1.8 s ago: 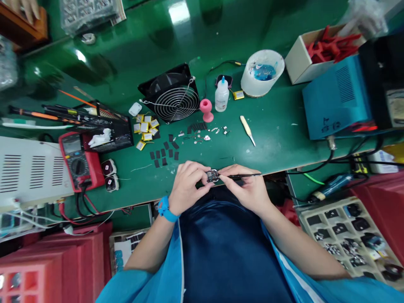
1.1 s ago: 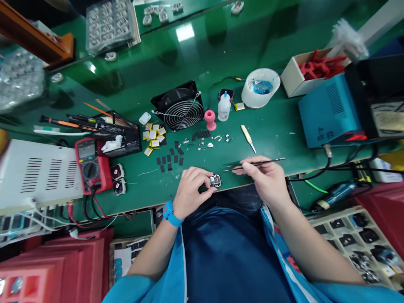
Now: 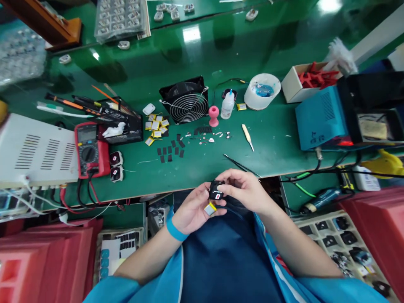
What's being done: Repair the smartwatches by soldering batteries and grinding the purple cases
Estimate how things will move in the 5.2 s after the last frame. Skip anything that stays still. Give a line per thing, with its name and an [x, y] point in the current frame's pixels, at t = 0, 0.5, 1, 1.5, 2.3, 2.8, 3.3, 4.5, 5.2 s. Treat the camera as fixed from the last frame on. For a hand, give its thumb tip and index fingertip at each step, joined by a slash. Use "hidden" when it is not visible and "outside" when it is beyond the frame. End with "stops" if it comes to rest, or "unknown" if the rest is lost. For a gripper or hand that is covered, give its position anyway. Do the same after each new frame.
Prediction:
open smartwatch with wired yellow battery: [217, 191] [205, 180] [200, 177] [200, 177] [201, 178] [201, 177] [201, 177] [197, 177] [194, 178]
black tweezers: [241, 166] [241, 166] [233, 158] [230, 167] [219, 174] [219, 171] [219, 170] [215, 177] [213, 184]
left hand: [209, 191]/[214, 189] [202, 188]/[201, 185] [196, 184]/[196, 183] [196, 183]/[197, 184] [197, 183]/[196, 184] [197, 182]/[197, 182] [195, 181]/[197, 184] [193, 183]/[192, 184] [193, 183]/[189, 188]
right hand: [216, 188]/[215, 185] [221, 180]/[215, 175] [237, 164]/[242, 167] [225, 178]/[220, 171] [210, 183]/[205, 182] [208, 181]/[205, 178] [211, 181]/[208, 178] [206, 183]/[200, 181] [200, 187]/[194, 187]

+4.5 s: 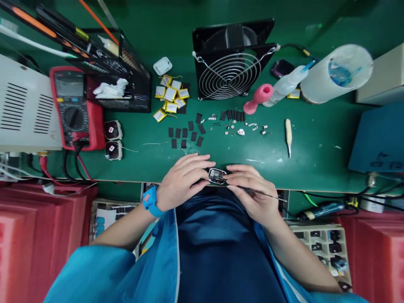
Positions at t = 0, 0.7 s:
black tweezers: [251, 189] [248, 198]
right hand: [228, 186]/[224, 185] [221, 190]/[216, 191]

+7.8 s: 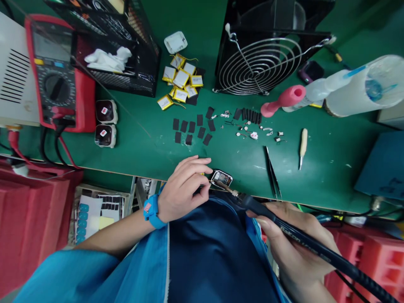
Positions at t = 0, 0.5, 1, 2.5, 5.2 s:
dark-handled soldering iron: hidden [296, 241] hidden [262, 195] [293, 238]
thin solder wire: [140, 125] [141, 127] [122, 118] [145, 135] [142, 138]
left hand: [206, 182]/[209, 188] [206, 182]/[210, 188] [177, 159]/[185, 157] [195, 175]/[201, 179] [205, 186]/[211, 193]

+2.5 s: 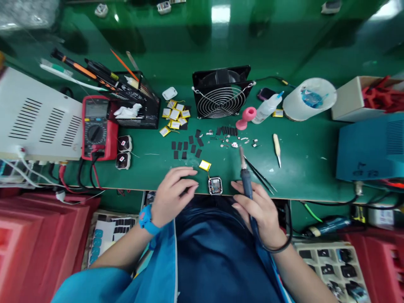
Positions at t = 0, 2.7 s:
dark-handled soldering iron: [249, 192] [277, 225]
left hand: [192, 182]/[196, 184] [201, 191]/[206, 195]
right hand: [236, 201]/[235, 200] [249, 216]/[248, 209]

